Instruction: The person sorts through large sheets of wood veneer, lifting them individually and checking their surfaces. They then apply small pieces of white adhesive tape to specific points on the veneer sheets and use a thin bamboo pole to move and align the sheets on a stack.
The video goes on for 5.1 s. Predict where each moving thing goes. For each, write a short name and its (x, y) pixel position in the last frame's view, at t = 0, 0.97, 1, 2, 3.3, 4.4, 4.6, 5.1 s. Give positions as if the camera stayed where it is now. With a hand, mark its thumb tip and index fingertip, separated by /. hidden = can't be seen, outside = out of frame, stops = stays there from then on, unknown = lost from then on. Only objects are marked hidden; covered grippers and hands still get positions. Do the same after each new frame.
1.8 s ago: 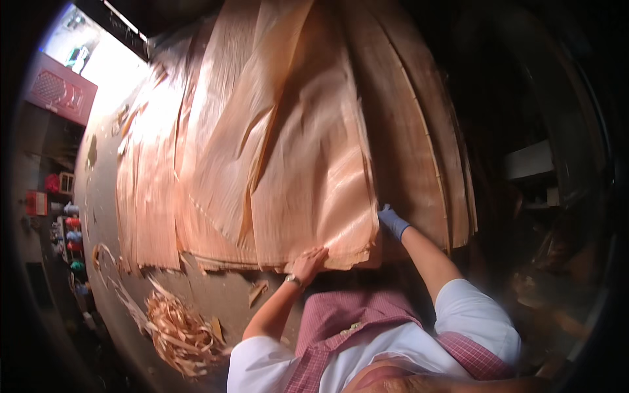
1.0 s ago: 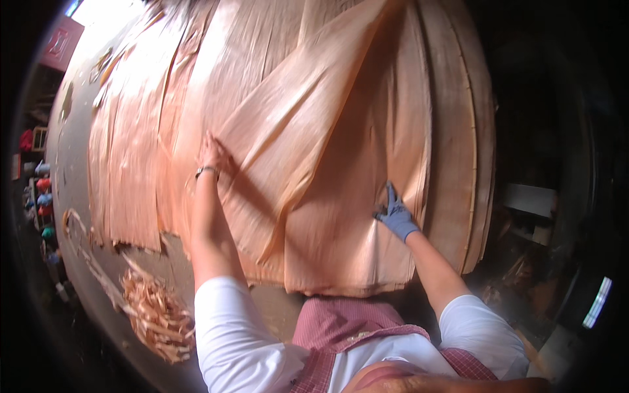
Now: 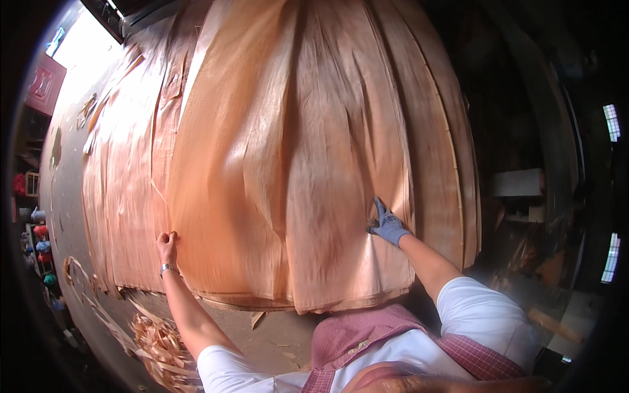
folded veneer sheet: (231, 162) (212, 173) (207, 180) (165, 99) stops
bundle of large veneer sheets: (344, 157) (344, 157) (344, 157) (427, 213) (502, 222) (564, 219) (579, 201) (544, 97)
small dark utility knife: hidden hidden hidden hidden hidden (542, 231) (554, 223) hidden
left hand: (174, 231)/(172, 238) (167, 261)/(163, 264) (169, 263)/(162, 264) (372, 142)/(364, 144) (406, 221)/(398, 214) (515, 220)/(494, 221) (525, 188)/(521, 190) (560, 157)/(554, 154)
right hand: (367, 230)/(378, 195) (364, 228)/(372, 194) (364, 228)/(372, 194) (392, 205)/(400, 194) (443, 187)/(443, 163) (541, 237)/(542, 228) (553, 229)/(554, 222) (581, 163)/(582, 157)

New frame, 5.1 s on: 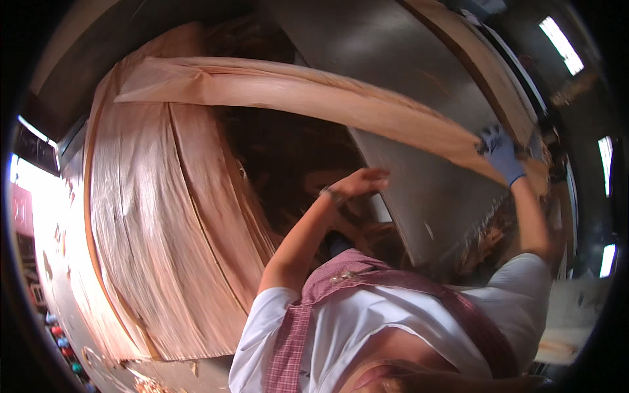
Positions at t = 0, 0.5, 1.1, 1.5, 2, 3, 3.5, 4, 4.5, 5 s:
bundle of large veneer sheets: (324, 96) (278, 102) (201, 64) outside (318, 2) (346, 60) (341, 72) (337, 57) (333, 54) (311, 63)
small dark utility knife: hidden hidden hidden hidden hidden hidden hidden (378, 82) (385, 94) (304, 113)
left hand: (387, 184)/(388, 174) (204, 131)/(204, 150) (180, 71)/(181, 73) outside outside/(273, 2) (290, 26)/(285, 31) (283, 16)/(284, 8) (320, 30)/(336, 23) (310, 26)/(317, 26) (245, 30)/(249, 29)
right hand: (482, 149)/(484, 136) (435, 87)/(427, 75) (251, 58)/(251, 58) outside (360, 12)/(372, 10) (346, 110)/(344, 123) (344, 120)/(349, 128) (371, 77)/(382, 77) (367, 79)/(374, 82) (285, 96)/(292, 99)

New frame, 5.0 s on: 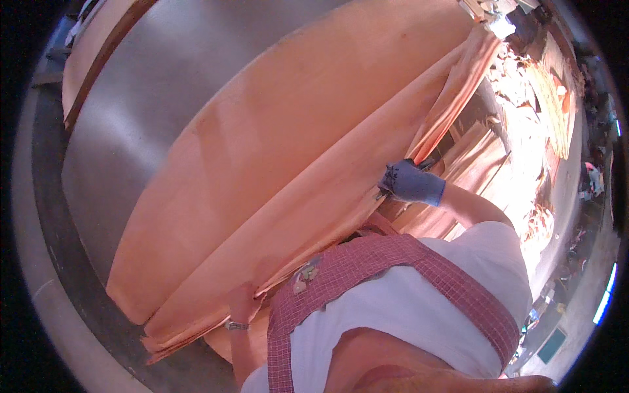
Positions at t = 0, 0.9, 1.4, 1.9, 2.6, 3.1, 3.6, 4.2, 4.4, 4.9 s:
bundle of large veneer sheets: (295, 177) (287, 139) (281, 142) (265, 103) (216, 71) (185, 148) (174, 182) (172, 192) (176, 189) (238, 134)
small dark utility knife: (418, 166) (386, 138) (368, 88) (343, 32) hidden hidden hidden hidden hidden hidden
left hand: (262, 295)/(256, 291) (196, 269)/(206, 252) (199, 275)/(203, 271) (117, 234)/(115, 236) (102, 167)/(105, 166) (185, 264)/(181, 271) (171, 286)/(176, 284) (170, 290)/(173, 291) (177, 293)/(179, 293) (172, 262)/(177, 262)
right hand: (387, 194)/(390, 185) (399, 106)/(388, 115) (403, 99)/(407, 106) outside (231, 18)/(232, 7) (265, 103)/(258, 88) (358, 151)/(362, 145) (342, 161)/(345, 157) (346, 166)/(349, 163) (364, 201)/(366, 197)

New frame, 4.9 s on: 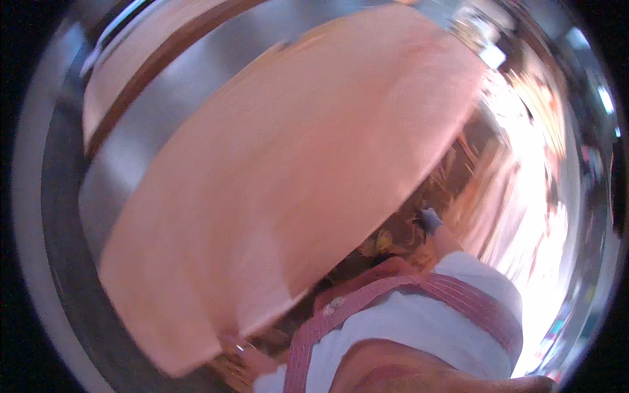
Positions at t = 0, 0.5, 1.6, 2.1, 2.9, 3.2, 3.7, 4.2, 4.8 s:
bundle of large veneer sheets: (290, 182) (566, 84) (566, 84) (566, 84) (566, 84) (566, 84) (566, 84) (435, 38) (430, 54)
thin bamboo pole: hidden (512, 210) (515, 188) (509, 195) (510, 150) (474, 76) (447, 61) (441, 65) (438, 59)
small dark utility knife: hidden hidden hidden hidden hidden hidden hidden (412, 34) (476, 77)
left hand: (228, 319)/(233, 319) (370, 174)/(351, 161) (503, 100)/(505, 98) (497, 84)/(494, 83) (523, 144)/(522, 146) (507, 131)/(505, 133) (464, 57)/(456, 57) (458, 61)/(461, 62) (452, 50)/(452, 57)
right hand: (416, 225)/(416, 222) (448, 243)/(449, 244) (515, 178)/(508, 179) (507, 176)/(505, 173) (499, 115)/(494, 112) (476, 69)/(473, 67) (457, 50)/(451, 49) (412, 30)/(409, 29) (479, 74)/(475, 81)

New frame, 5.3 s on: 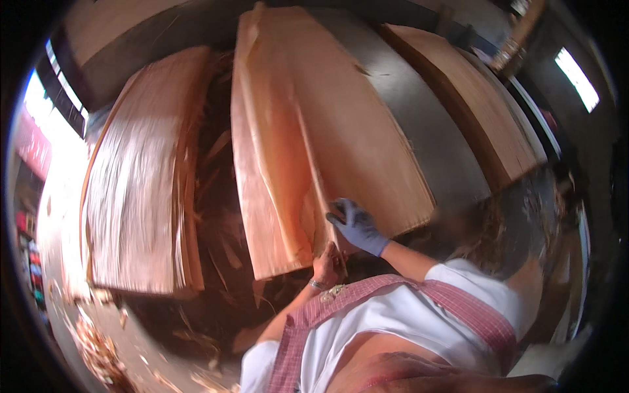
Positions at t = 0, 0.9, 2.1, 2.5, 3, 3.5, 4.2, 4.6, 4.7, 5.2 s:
bundle of large veneer sheets: (314, 142) (343, 161) (396, 135) (396, 129) (418, 137) (380, 139) (320, 135) stops
thin bamboo pole: (314, 172) hidden (460, 186) (455, 188) (492, 193) (437, 141) (389, 144) stops
small dark utility knife: (337, 211) (481, 169) hidden hidden hidden hidden (381, 277) (283, 334) (258, 352) (210, 389)
left hand: (333, 243)/(336, 246) (254, 276)/(266, 260) (318, 230)/(321, 230) (343, 219)/(343, 223) (343, 221)/(348, 225) (346, 227)/(352, 230) (378, 345)/(380, 343) (347, 378)/(349, 377) outside/(325, 392) outside
right hand: (330, 217)/(339, 201) (467, 146)/(460, 142) (469, 213)/(472, 213) (454, 197)/(455, 197) (492, 209)/(493, 211) (456, 194)/(455, 196) (384, 278)/(376, 278) (287, 336)/(282, 332) (262, 352)/(257, 349) (208, 386)/(207, 386)

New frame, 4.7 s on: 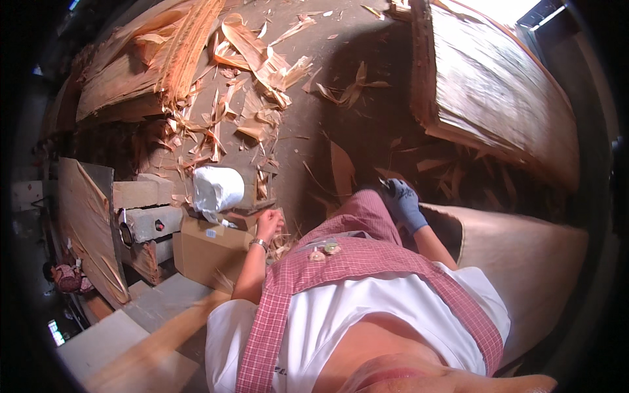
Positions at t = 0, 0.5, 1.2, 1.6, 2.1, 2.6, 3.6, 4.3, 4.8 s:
small dark utility knife: (386, 185) (312, 80) (290, 78) (282, 77) outside (333, 56) (408, 355) hidden hidden
long veneer strip: (258, 59) (258, 59) (258, 59) (260, 57) outside outside (486, 377) outside outside
small veneer scrap: (293, 74) (293, 74) (291, 83) (282, 88) hidden hidden hidden hidden hidden
left hand: (280, 213)/(281, 214) (273, 123)/(271, 126) (260, 103)/(257, 104) (256, 103)/(253, 105) (270, 64)/(273, 72) outside/(367, 2) (527, 302)/(520, 310) outside outside
right hand: (386, 189)/(390, 185) (316, 80)/(316, 78) (294, 107)/(296, 109) (281, 78)/(284, 78) outside (446, 286)/(461, 285) (403, 359)/(408, 364) outside outside

